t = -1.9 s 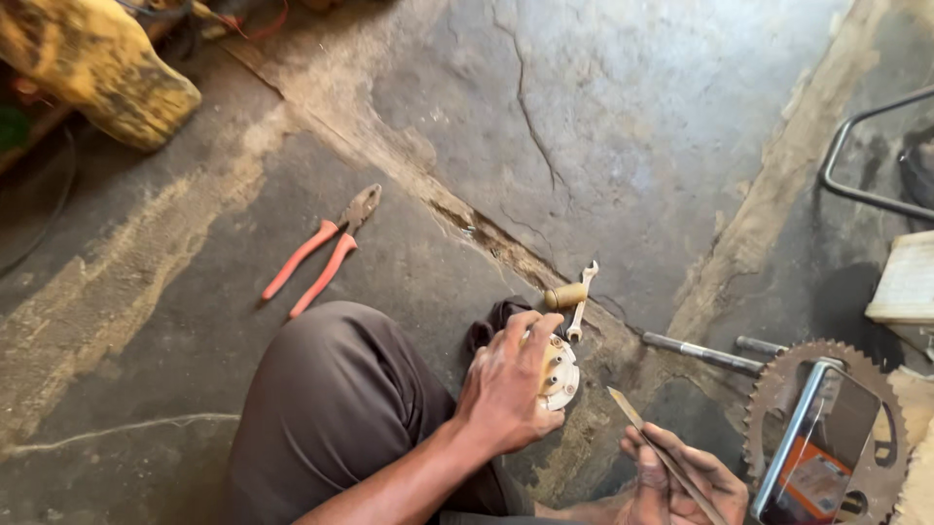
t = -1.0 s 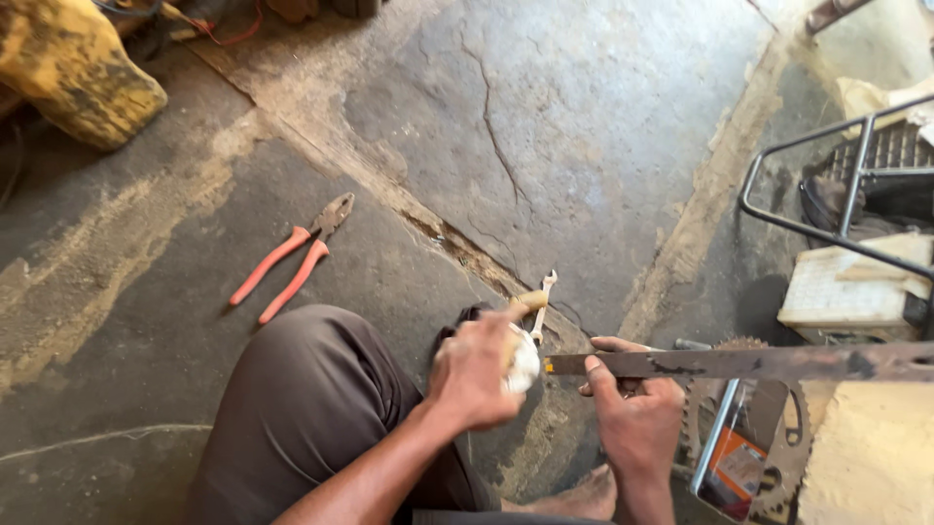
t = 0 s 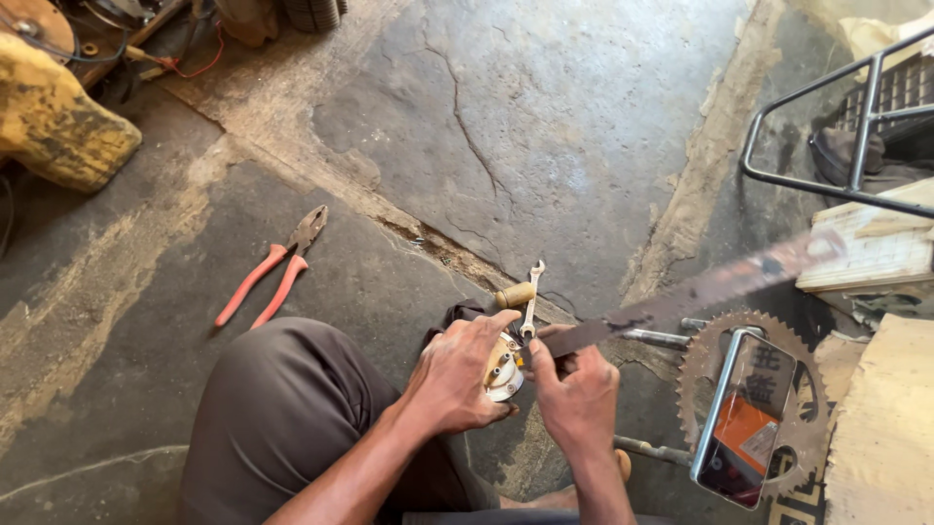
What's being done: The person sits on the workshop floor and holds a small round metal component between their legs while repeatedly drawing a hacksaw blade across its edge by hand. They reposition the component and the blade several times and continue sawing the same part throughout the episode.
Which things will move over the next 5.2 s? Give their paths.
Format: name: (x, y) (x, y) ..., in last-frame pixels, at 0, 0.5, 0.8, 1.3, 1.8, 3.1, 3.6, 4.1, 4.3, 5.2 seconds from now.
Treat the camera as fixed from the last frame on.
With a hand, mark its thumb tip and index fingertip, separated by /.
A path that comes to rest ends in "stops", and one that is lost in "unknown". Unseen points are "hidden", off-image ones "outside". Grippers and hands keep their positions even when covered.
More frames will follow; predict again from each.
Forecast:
hacksaw blade: (683, 299) (650, 308) (636, 306) (646, 308) (672, 322) (676, 324) (671, 316) (667, 315) (669, 307) (662, 316)
left hand: (511, 412)/(514, 310) (505, 403)/(520, 315) (504, 403)/(519, 312) (502, 395)/(513, 308) (505, 392)/(513, 314) (516, 393)/(515, 316) (514, 392)/(518, 316) (516, 394)/(517, 315) (517, 396)/(519, 318) (511, 400)/(518, 319)
right hand: (537, 343)/(544, 333) (550, 354)/(551, 349) (543, 354)/(547, 350) (544, 347)/(546, 355) (545, 355)/(549, 365) (552, 357)/(556, 366) (549, 356)/(554, 361) stops

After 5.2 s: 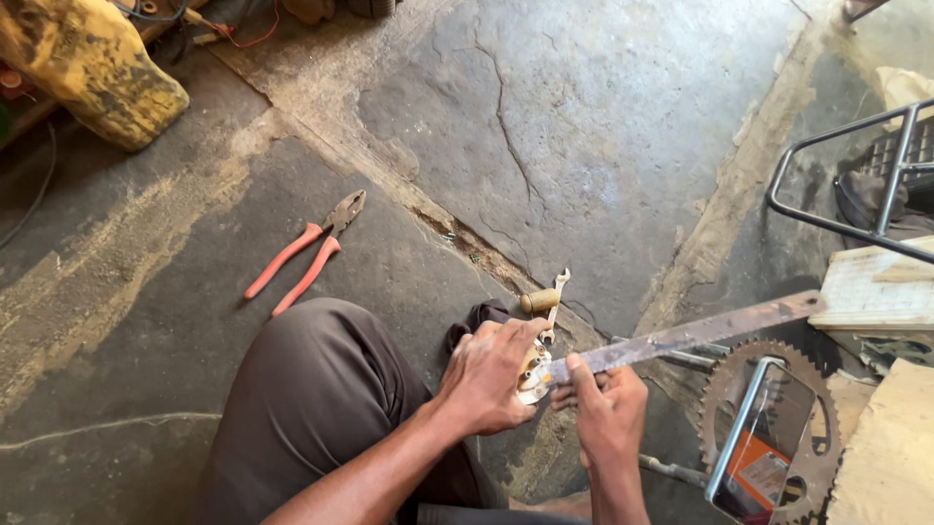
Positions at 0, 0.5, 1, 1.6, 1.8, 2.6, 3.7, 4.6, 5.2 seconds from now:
hacksaw blade: (683, 337) (681, 339) (683, 340) (687, 337) (702, 344) (769, 384) hidden (698, 366) (701, 347)
round white component: (530, 373) (528, 371) (527, 367) (526, 363) (526, 363) (520, 369) (509, 385) (520, 374) (524, 374)
left hand: (527, 403)/(542, 324) (536, 395)/(540, 318) (534, 391)/(537, 314) (530, 391)/(530, 310) (533, 395)/(530, 314) (521, 408)/(527, 313) (522, 405)/(509, 326) (529, 408)/(527, 321) (530, 408)/(534, 329)
right hand: (570, 362)/(572, 367) (567, 369)/(568, 373) (570, 365)/(570, 371) (570, 363)/(571, 369) (575, 357)/(574, 363) (637, 376)/(638, 363) (594, 485)/(593, 472) (579, 381)/(577, 370) (573, 371)/(574, 370)

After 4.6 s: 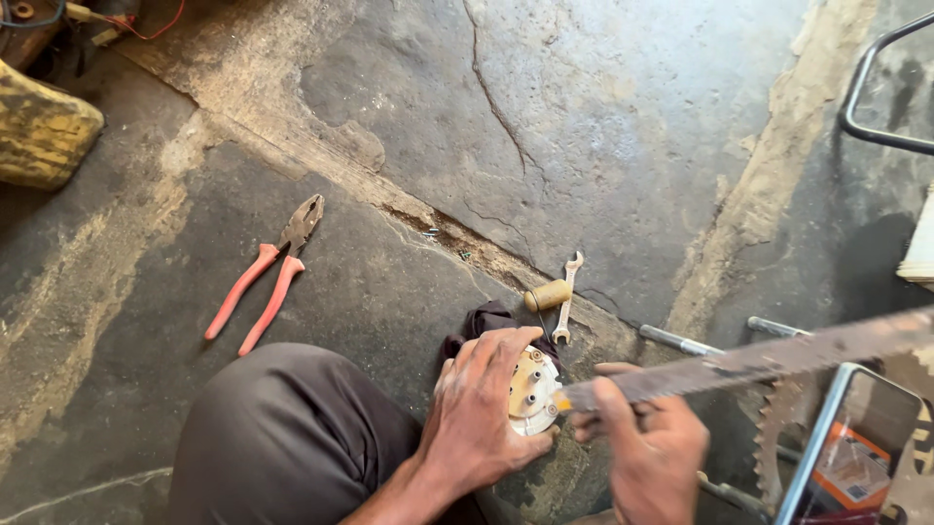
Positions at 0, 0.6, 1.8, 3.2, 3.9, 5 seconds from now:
hacksaw blade: (752, 362) (755, 341) (775, 321) (749, 289) (755, 299) (684, 285)
left hand: (542, 430)/(531, 328) (545, 427)/(541, 336) (544, 425)/(538, 340) (556, 425)/(541, 342) (560, 408)/(538, 340) (552, 413)/(535, 338)
right hand: (602, 387)/(601, 371) (594, 376)/(597, 372) (586, 382)/(605, 355) (585, 382)/(606, 358) (573, 368)/(580, 368) (593, 357)/(586, 368)

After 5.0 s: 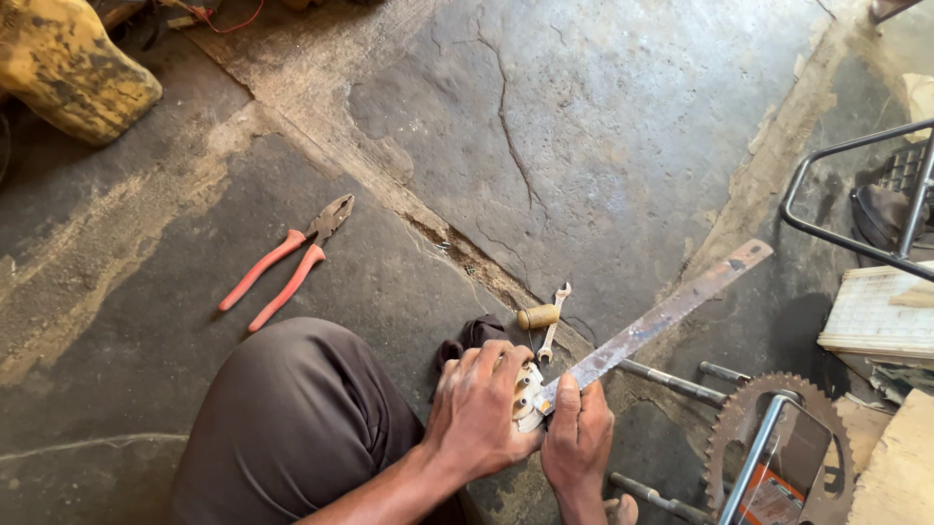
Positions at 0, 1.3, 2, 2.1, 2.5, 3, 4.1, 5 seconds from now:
hacksaw blade: (654, 322) (661, 324) (662, 329) (664, 325) (644, 331) (631, 328) (665, 326) (677, 343)
round white component: (522, 395) (521, 396) (519, 392) (518, 389) (511, 387) (507, 378) (522, 389) (522, 390)
left hand: (531, 422)/(525, 352) (533, 418)/(523, 351) (529, 414)/(519, 345) (532, 413)/(518, 345) (527, 403)/(515, 344) (523, 406)/(513, 338) (532, 415)/(524, 348) (535, 412)/(523, 346)
right hand: (571, 377)/(561, 389) (565, 382)/(557, 392) (557, 380)/(549, 388) (560, 378)/(552, 394) (547, 379)/(540, 377) (550, 374)/(541, 372) (564, 379)/(560, 393) (566, 385)/(561, 393)

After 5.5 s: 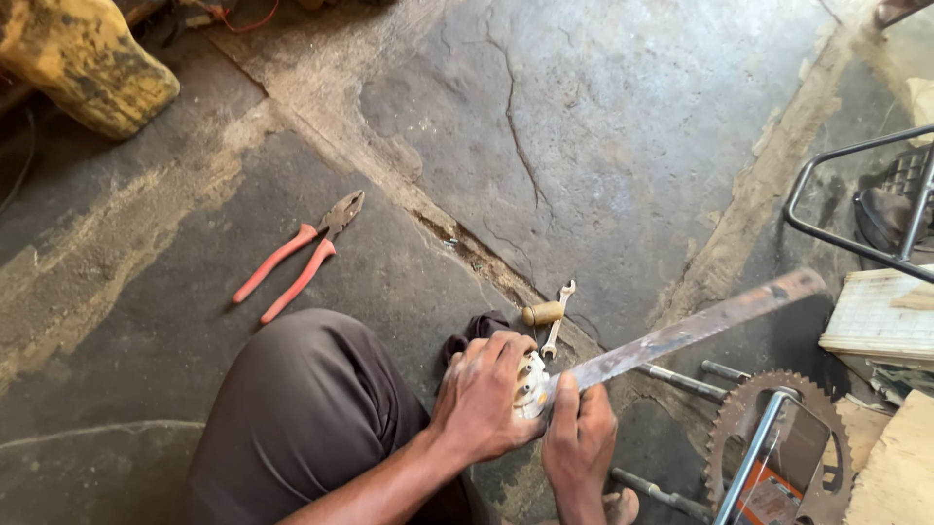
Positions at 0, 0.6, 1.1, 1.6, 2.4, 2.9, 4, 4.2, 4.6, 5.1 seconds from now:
hacksaw blade: (677, 337) (713, 363) (695, 344) (689, 322) (676, 331) (685, 329) (688, 336) (684, 334) (682, 332) (691, 329)
left hand: (537, 409)/(530, 343) (540, 413)/(518, 329) (537, 421)/(508, 318) (538, 413)/(517, 320) (545, 414)/(533, 349) stops
right hand: (569, 377)/(563, 386) (619, 399)/(603, 407) (588, 393)/(574, 403) (572, 385)/(565, 403) stops

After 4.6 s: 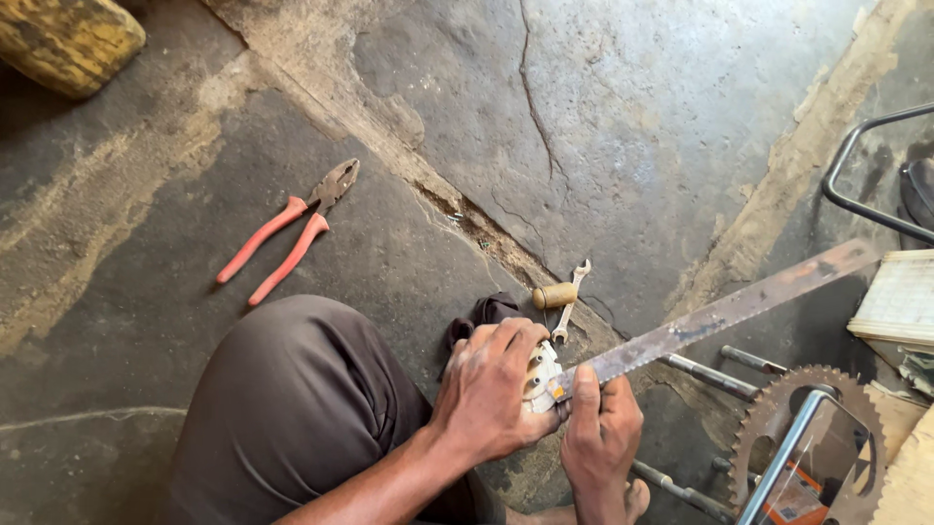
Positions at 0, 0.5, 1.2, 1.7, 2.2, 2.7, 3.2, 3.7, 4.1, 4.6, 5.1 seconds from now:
hacksaw blade: (708, 319) (718, 316) (724, 319) (725, 319) (720, 317) (710, 312) (705, 315) (720, 317) (699, 313) (722, 299) (704, 301)

